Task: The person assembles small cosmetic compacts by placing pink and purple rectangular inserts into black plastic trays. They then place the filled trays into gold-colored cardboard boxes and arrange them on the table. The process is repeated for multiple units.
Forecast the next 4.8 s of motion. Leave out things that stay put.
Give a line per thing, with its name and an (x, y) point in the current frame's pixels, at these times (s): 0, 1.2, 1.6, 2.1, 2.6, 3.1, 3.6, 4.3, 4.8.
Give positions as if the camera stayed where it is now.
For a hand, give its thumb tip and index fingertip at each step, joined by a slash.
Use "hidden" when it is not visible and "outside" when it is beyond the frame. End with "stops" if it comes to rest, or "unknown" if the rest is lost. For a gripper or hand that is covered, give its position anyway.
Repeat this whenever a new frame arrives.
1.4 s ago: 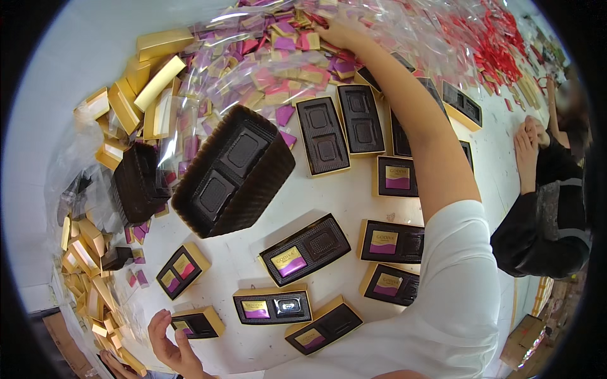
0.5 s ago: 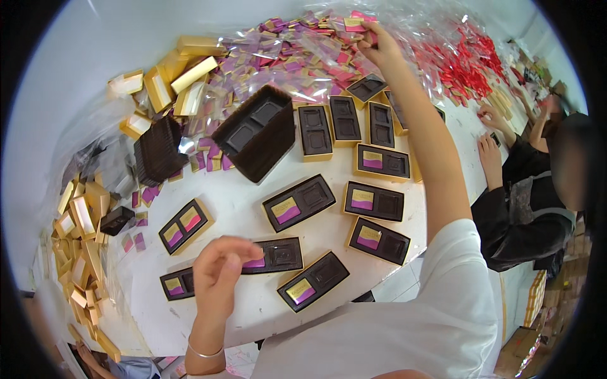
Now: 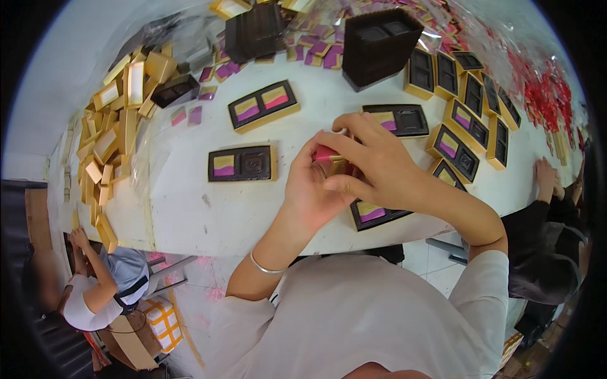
gold box with black tray: (242, 163) (242, 163) (242, 163) (208, 141) stops
handful of pink and gold inserts: (331, 160) (185, 189) (172, 202) (148, 236) (178, 218) (367, 171) (395, 157) (331, 143) (355, 154)
pink and gold insert: hidden (254, 165) (255, 160) (216, 136) stops
pink and gold insert: hidden hidden hidden (169, 204) (258, 165) (402, 161) (435, 141) (400, 122) (407, 118)
left hand: (309, 136)/(341, 133) (171, 186)/(176, 175) (154, 206)/(156, 195) (139, 243)/(143, 220) (161, 212)/(167, 189) (397, 138)/(388, 162) (423, 150)/(410, 152) (335, 99)/(352, 128) (364, 127)/(372, 126)
right hand: (331, 173)/(321, 141) (265, 171)/(268, 166) (265, 170)/(263, 158) (194, 212)/(180, 197) (277, 179)/(258, 179) (408, 176)/(399, 147) (436, 137)/(425, 133) (405, 130)/(405, 117) (387, 168)/(387, 128)

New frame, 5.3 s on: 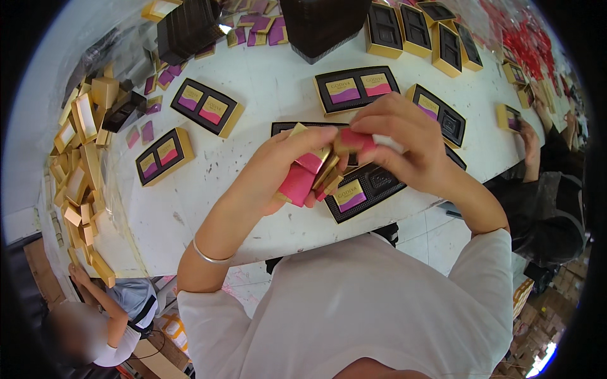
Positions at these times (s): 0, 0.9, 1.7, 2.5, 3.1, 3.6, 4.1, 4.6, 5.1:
gold box with black tray: (439, 158) (439, 158) (439, 158) (439, 158) (439, 158) (432, 155) (425, 153) (439, 151) (439, 151)
handful of pink and gold inserts: (309, 169) (265, 149) (378, 173) (415, 142) (423, 149) (436, 173) (365, 145) (374, 191) (353, 217)
pink and gold insert: (354, 141) (331, 152) (328, 136) stops
pink and gold insert: hidden hidden (390, 154) (438, 111) (448, 109) stops
pink and gold insert: hidden hidden hidden hidden (430, 156) (439, 176) (430, 163) (487, 139) (487, 139)
left hand: (339, 128)/(339, 149) (282, 152)/(275, 123) (393, 87)/(413, 136) (414, 149)/(414, 113) (447, 116)/(444, 120) (459, 142)/(452, 139) (376, 104)/(381, 104) (397, 144)/(400, 134) (398, 176)/(394, 167)
right hand: (362, 145)/(356, 120) (346, 161)/(341, 151) (394, 175)/(399, 142) (437, 118)/(440, 114) (444, 170)/(460, 136) (444, 190)/(461, 174) (437, 171)/(447, 171) (397, 200)/(405, 180) (413, 177)/(414, 147)

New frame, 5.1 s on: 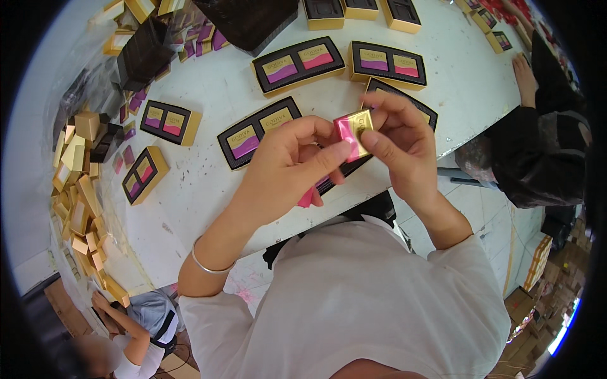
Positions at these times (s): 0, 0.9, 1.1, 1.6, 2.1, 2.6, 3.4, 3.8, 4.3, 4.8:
gold box with black tray: (298, 65) (298, 65) (298, 65) (298, 65) (298, 65) (298, 65) (358, 109) (321, 76) (327, 46) (327, 46)
gold box with black tray: (261, 132) (261, 132) (261, 132) (261, 132) (285, 114) (220, 78) stops
gold box with black tray: (337, 171) (325, 168) (325, 168) (318, 146) (338, 134) (374, 117) (261, 99) stops
gold box with black tray: (387, 64) (387, 64) (387, 64) (387, 64) (407, 45) (437, 37) (446, 35) stops
gold box with black tray: (401, 106) (401, 106) (401, 106) (401, 106) (401, 99) (464, 75) stops
gold box with black tray: (401, 13) (401, 13) (401, 13) (401, 13) (401, 13) outside (404, 75) (419, 95) (391, 94) (391, 94)
pink and gold insert: (355, 135) (339, 158) (338, 157) (335, 134) (261, 79) stops
pink and gold insert: hidden hidden hidden hidden hidden hidden hidden hidden (369, 83) (409, 69)
left hand: (345, 144)/(347, 136) (312, 209)/(287, 164) (310, 207)/(287, 164) (308, 192)/(278, 140) (298, 159)/(266, 98) (397, 103)/(375, 52) (361, 140)/(355, 93) (338, 90)/(337, 53) (330, 5)/(370, 28) (406, 67)/(403, 66)
right hand: (364, 141)/(360, 109) (356, 169)/(345, 163) (353, 166)/(345, 161) (337, 141)/(337, 125) (374, 108)/(374, 64) (408, 13)/(419, 2) (387, 123)/(408, 90) (406, 125)/(421, 97) (407, 128)/(411, 76) (419, 70)/(407, 62)

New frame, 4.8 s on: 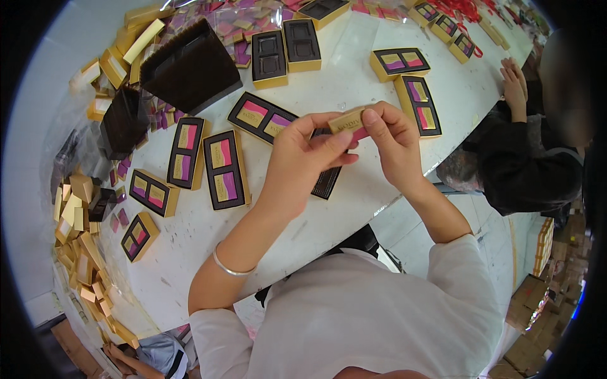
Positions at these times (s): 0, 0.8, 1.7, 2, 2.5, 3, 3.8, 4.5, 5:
gold box with black tray: (267, 120) (267, 120) (267, 120) (267, 120) (267, 120) (267, 120) (267, 120) (199, 132) (206, 140)
gold box with black tray: (325, 171) (321, 158) (329, 164) (328, 163) (330, 161) (325, 160) (375, 128) (397, 93) (397, 93)
gold box with black tray: (302, 45) (302, 45) (290, 25) (301, 49) (301, 49) (301, 49) (301, 49) (331, 123) (332, 123)
gold box with black tray: (269, 59) (269, 59) (269, 59) (269, 59) (269, 59) (269, 59) (269, 59) (269, 59) (283, 91)
gold box with black tray: (322, 10) (322, 10) (322, 10) (322, 10) (322, 10) (322, 10) (322, 10) (322, 10) (340, 16)
pink and gold insert: (350, 125) (342, 147) (417, 100) stops
purple and gold insert: hidden hidden hidden hidden (323, 16) (341, 152) (365, 130) (389, 85) (389, 85)
left hand: (345, 126)/(347, 120) (324, 191)/(325, 145) (322, 199)/(320, 163) (323, 198)/(320, 162) (321, 193)/(317, 157) (317, 187)/(300, 143) (331, 185)/(313, 132) (272, 127)/(248, 99) (269, 125)/(260, 79)
right hand: (361, 123)/(350, 115) (351, 157)/(344, 148) (288, 22)/(286, 16) (304, 20)/(302, 14) (316, 18)/(319, 10) (342, 140)/(340, 134) (380, 124)/(375, 106) (339, 149)/(317, 109) (315, 11)/(334, 1)

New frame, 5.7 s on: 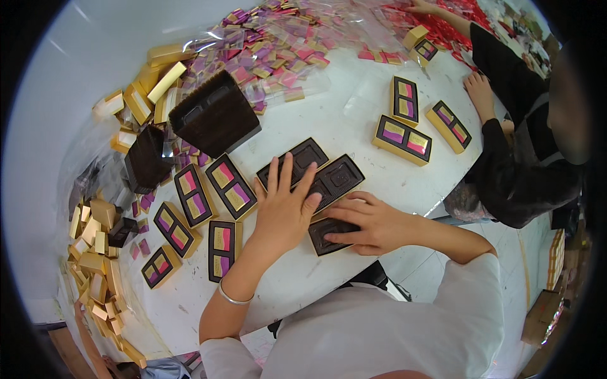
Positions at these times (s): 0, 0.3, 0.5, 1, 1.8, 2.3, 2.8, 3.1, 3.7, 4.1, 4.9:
handful of purple and gold inserts: hidden hidden hidden hidden hidden (271, 26) (292, 23) (274, 174) (271, 188) (264, 199) (250, 197)
purple and gold insert: hidden hidden hidden hidden hidden hidden hidden hidden (288, 165) (281, 158) (273, 174)
left hand: (318, 197)/(312, 166) (342, 226)/(324, 178) (344, 226)/(327, 182) (346, 230)/(327, 192) (350, 234)/(334, 195) (348, 229)/(331, 192) (253, 157)/(264, 134) (226, 137)/(269, 120) (258, 165)/(276, 149) (262, 165)/(277, 162) (238, 166)/(258, 161)
right hand: (354, 246)/(333, 236) (331, 91)/(322, 80) (303, 62)/(299, 56) (319, 94)/(319, 81) (249, 39)/(252, 22) (263, 26)/(259, 22) (283, 22)/(282, 14) (270, 179)/(251, 158) (292, 163)/(279, 152) (287, 155)/(278, 143) (284, 182)/(283, 173)

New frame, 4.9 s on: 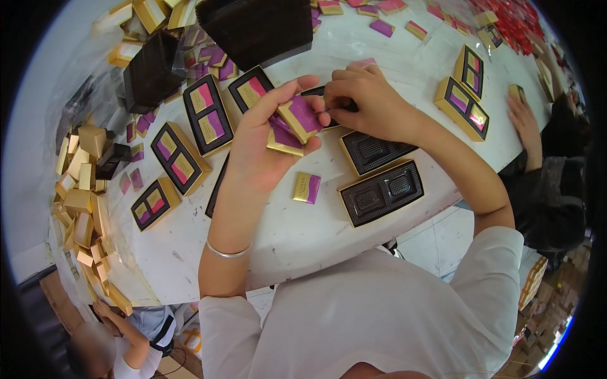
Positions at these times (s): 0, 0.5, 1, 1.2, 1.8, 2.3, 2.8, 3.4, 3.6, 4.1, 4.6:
handful of purple and gold inserts: (293, 125) (318, 129) (309, 146) (310, 143) (336, 167) (344, 163) (358, 176) (306, 229) (302, 221) (289, 201) (298, 189)
purple and gold insert: hidden (342, 100) (370, 140) (371, 150) stops
purple and gold insert: hidden hidden hidden hidden (358, 164) (386, 170) (395, 158) (367, 202) (361, 201) (369, 202) (369, 202)
left hand: (286, 82)/(312, 81) (311, 91)/(334, 95) (346, 136)/(334, 138) (350, 139)/(336, 142) (341, 121)/(352, 116) (380, 154)/(375, 162) (399, 179)/(387, 176) (343, 231)/(319, 179) (320, 207)/(302, 171) (302, 199)/(307, 180) (294, 163)/(306, 165)
right hand: (332, 115)/(332, 104) (356, 102)/(346, 100) (383, 157)/(372, 132) (385, 162)/(376, 151) (363, 186)/(362, 162) (392, 169)/(391, 137) (391, 196)/(404, 159) (375, 215)/(367, 207) (371, 207)/(366, 207) (432, 33)/(428, 27) outside

